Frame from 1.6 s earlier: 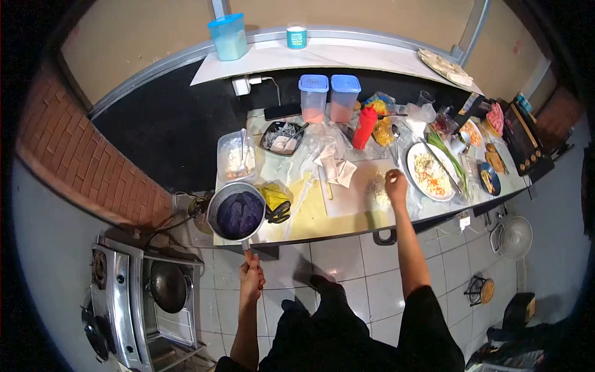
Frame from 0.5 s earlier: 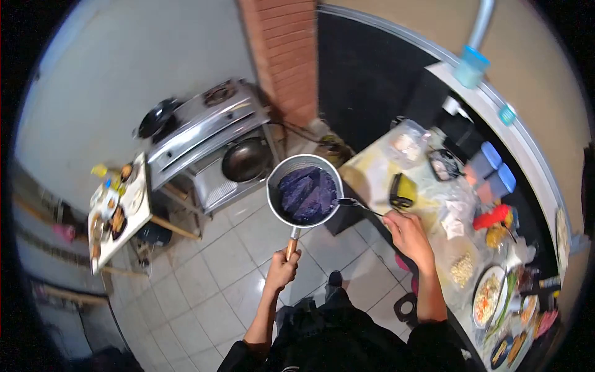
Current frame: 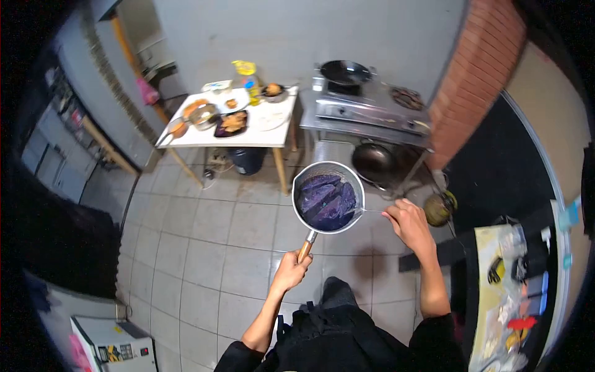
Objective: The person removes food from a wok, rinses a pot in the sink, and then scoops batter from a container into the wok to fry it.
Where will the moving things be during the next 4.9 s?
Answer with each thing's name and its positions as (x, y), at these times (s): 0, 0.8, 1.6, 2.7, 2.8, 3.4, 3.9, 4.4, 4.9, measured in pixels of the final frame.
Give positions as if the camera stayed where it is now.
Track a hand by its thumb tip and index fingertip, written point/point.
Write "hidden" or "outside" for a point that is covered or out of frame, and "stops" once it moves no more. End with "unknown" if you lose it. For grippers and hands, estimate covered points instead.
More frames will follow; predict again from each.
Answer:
metal saucepan with wooden handle: (327, 199) (134, 159) (124, 118) (172, 60) (174, 59) (168, 58) (153, 65) (142, 68) (133, 75)
metal spoon: (366, 210) (145, 148) (130, 114) (174, 58) (176, 56) (171, 54) (155, 58) (144, 62) (136, 70)
left hand: (311, 256)/(306, 264) (139, 188)/(140, 191) (120, 133)/(119, 140) (165, 68)/(164, 73) (168, 67)/(167, 71) (167, 62)/(168, 65) (153, 69)/(154, 71) (144, 70)/(145, 72) (134, 77)/(135, 80)
right hand: (385, 216)/(393, 215) (147, 139)/(151, 138) (130, 110)/(133, 111) (173, 55)/(174, 57) (176, 53)/(177, 54) (173, 49)/(174, 50) (156, 54)/(157, 56) (147, 58)/(147, 59) (137, 65)/(138, 66)

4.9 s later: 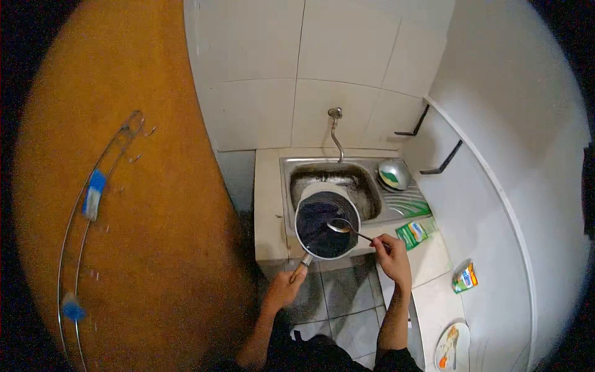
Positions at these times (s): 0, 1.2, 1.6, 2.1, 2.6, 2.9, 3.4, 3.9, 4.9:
metal saucepan with wooden handle: (327, 226) (321, 174) (318, 175) (314, 172) (313, 173) (314, 171) (312, 168) (312, 165) (352, 171)
metal spoon: (356, 232) (347, 173) (340, 179) (333, 175) (333, 174) (332, 173) (332, 170) (332, 168) (376, 175)
left hand: (305, 270)/(296, 284) (313, 201)/(306, 217) (311, 203)/(302, 218) (306, 202)/(301, 215) (307, 202)/(300, 215) (307, 201)/(299, 215) (305, 197)/(299, 209) (304, 196)/(299, 206) (344, 201)/(334, 215)
right hand: (376, 239)/(373, 245) (356, 173)/(355, 172) (348, 178)/(346, 178) (340, 175)/(339, 175) (340, 175)/(340, 174) (340, 174)/(340, 173) (340, 171)/(339, 170) (341, 171)/(339, 168) (386, 178)/(385, 178)

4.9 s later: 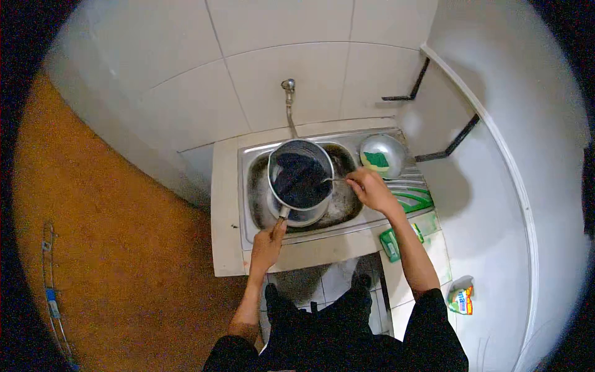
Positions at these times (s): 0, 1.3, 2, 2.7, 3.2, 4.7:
metal saucepan with wooden handle: (300, 177) (332, 170) stops
metal spoon: (336, 179) (359, 175) (358, 176) (357, 173) (355, 175) (356, 170)
left hand: (284, 225)/(278, 239) (312, 212)/(301, 220) stops
right hand: (350, 184)/(351, 182) (369, 179)/(370, 176) (369, 177)/(369, 174) (366, 177)/(367, 174) (366, 177)/(367, 175) (367, 174)/(368, 169)

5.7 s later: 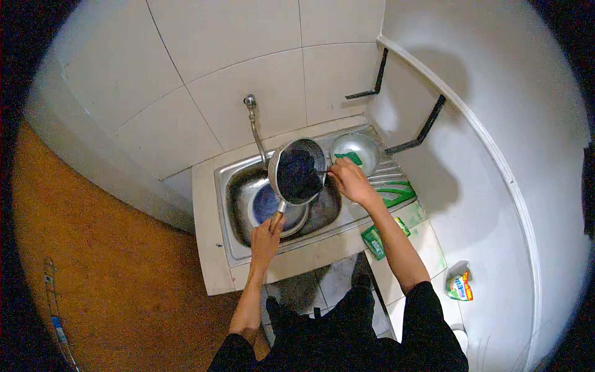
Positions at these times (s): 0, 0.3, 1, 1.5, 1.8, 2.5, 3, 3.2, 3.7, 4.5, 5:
left hand: (281, 221)/(274, 226) (280, 221)/(272, 227) (277, 220)/(269, 227) (272, 217)/(261, 224) (271, 215)/(260, 222) (272, 216)/(261, 223) (270, 216)/(260, 222) (270, 216)/(260, 222) (271, 216)/(260, 221) (269, 212)/(257, 217) (269, 210)/(257, 215)
right hand: (333, 177)/(330, 170) (333, 183)/(328, 171) (332, 182)/(325, 173) (330, 184)/(322, 176) (328, 183)/(321, 174) (325, 178)/(322, 175) (325, 179)/(319, 174) (326, 181)/(320, 175) (321, 175)/(320, 172) stops

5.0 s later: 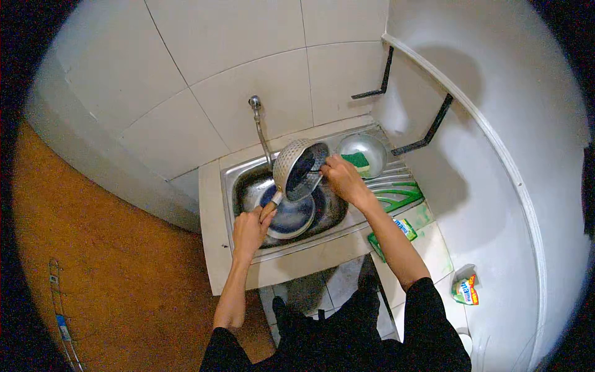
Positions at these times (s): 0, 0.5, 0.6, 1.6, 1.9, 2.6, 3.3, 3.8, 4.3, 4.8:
metal saucepan with wooden handle: (300, 170) (300, 169) (300, 169) (299, 168) (299, 168) (305, 177) (314, 190) (314, 194) (335, 204) (325, 245)
metal spoon: (316, 172) (316, 170) (315, 170) (314, 168) (315, 169) (324, 178) (353, 183) (348, 215) (350, 235) (322, 289)
left hand: (273, 212)/(262, 217) (273, 211)/(260, 217) (272, 211)/(260, 217) (272, 210)/(260, 215) (272, 209)/(260, 216) (281, 216)/(270, 223) (290, 229)/(285, 246) (297, 245)/(294, 261) (314, 252)/(310, 269) (285, 283)/(277, 294)
right hand: (325, 174)/(326, 172) (328, 176)/(325, 172) (328, 175)/(324, 172) (324, 172)/(324, 169) (325, 174)/(322, 171) (335, 184)/(330, 178) (370, 186)/(372, 190) (366, 228)/(362, 231) (354, 254)/(354, 257) (318, 311)/(318, 313)

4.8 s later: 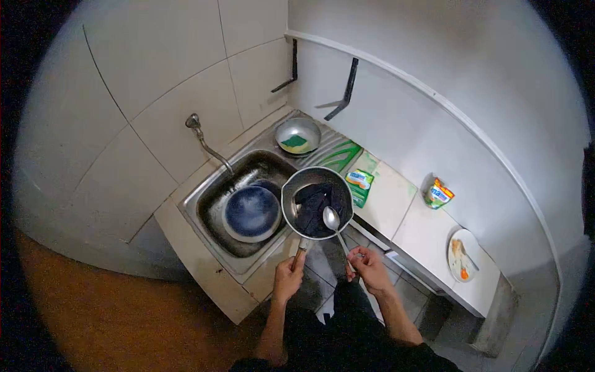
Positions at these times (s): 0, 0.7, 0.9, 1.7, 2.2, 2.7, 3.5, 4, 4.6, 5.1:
metal saucepan with wooden handle: (317, 204) (403, 266) (439, 290) outside hidden hidden hidden hidden hidden hidden
metal spoon: (339, 235) (438, 277) (470, 287) outside hidden hidden hidden hidden hidden hidden
left hand: (303, 255)/(301, 272) (397, 313)/(396, 325) (435, 331)/(431, 341) outside unknown
right hand: (349, 254)/(349, 259) (445, 291)/(444, 291) (475, 290)/(472, 291) outside unknown

